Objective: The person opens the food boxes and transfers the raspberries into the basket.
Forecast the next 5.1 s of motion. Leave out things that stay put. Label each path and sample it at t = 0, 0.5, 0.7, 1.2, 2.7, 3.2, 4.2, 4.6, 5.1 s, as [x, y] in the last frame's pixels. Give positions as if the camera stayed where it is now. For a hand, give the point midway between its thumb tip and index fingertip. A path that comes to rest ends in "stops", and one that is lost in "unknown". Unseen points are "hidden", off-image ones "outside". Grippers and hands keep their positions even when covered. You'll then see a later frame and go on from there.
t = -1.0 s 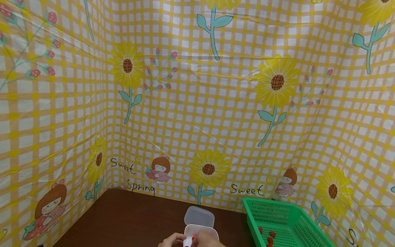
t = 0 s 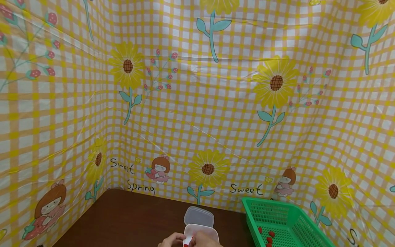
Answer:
red raspberry: hidden hidden hidden [190, 244] [228, 213] [246, 211] [268, 224] [274, 231] [278, 239]
right hand: outside outside outside [205, 241] [239, 212] [256, 210] [281, 223] [288, 227] [291, 234]

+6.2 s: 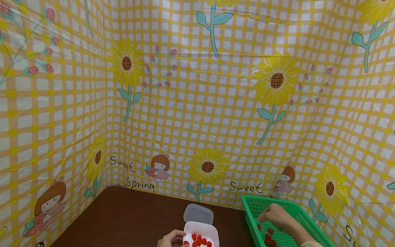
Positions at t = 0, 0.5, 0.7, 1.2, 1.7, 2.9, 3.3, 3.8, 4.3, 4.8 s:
right hand: [270, 219] [252, 213] [245, 213] [231, 221] [220, 231] [208, 245] stops

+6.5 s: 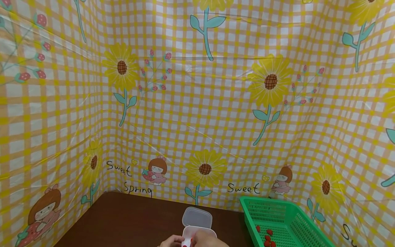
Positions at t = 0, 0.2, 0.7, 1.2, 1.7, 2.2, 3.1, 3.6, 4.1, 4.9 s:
red raspberry: hidden hidden [194, 241] [204, 228] [217, 219] [232, 212] [264, 219] [273, 228] [277, 236] hidden

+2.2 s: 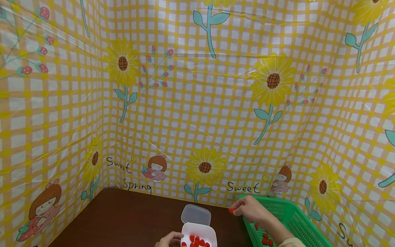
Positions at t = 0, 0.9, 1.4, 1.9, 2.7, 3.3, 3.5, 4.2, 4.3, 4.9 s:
red raspberry: [231, 211] [262, 218] [271, 227] [275, 235] hidden hidden hidden hidden hidden hidden
right hand: [242, 209] [272, 215] [284, 226] [288, 232] [275, 221] [253, 213] [248, 213] [227, 224] [224, 225] [212, 231]

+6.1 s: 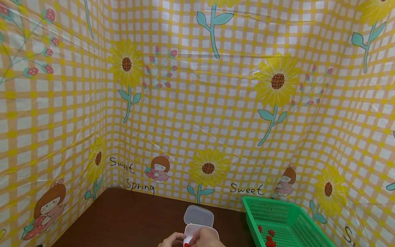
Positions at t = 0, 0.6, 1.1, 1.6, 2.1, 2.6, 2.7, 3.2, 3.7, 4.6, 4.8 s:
red raspberry: [186, 245] [186, 245] [186, 245] [186, 245] [191, 242] [195, 238] [197, 235] [211, 218] [225, 208] [251, 205] [257, 206]
right hand: [201, 246] outside outside outside [202, 246] [209, 237] [211, 234] [224, 217] [241, 205] [266, 202] [271, 203]

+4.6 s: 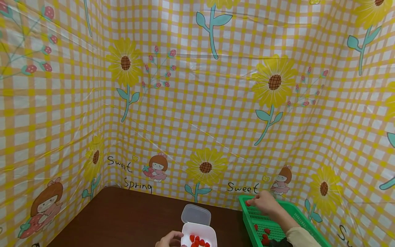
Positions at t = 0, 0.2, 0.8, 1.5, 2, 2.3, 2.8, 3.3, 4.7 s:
red raspberry: [248, 204] [253, 204] [269, 216] [276, 229] [276, 243] [276, 243] [276, 243] hidden hidden
right hand: [263, 200] [267, 201] [283, 213] [287, 226] [287, 230] [283, 225] [269, 213] [249, 208] [206, 226]

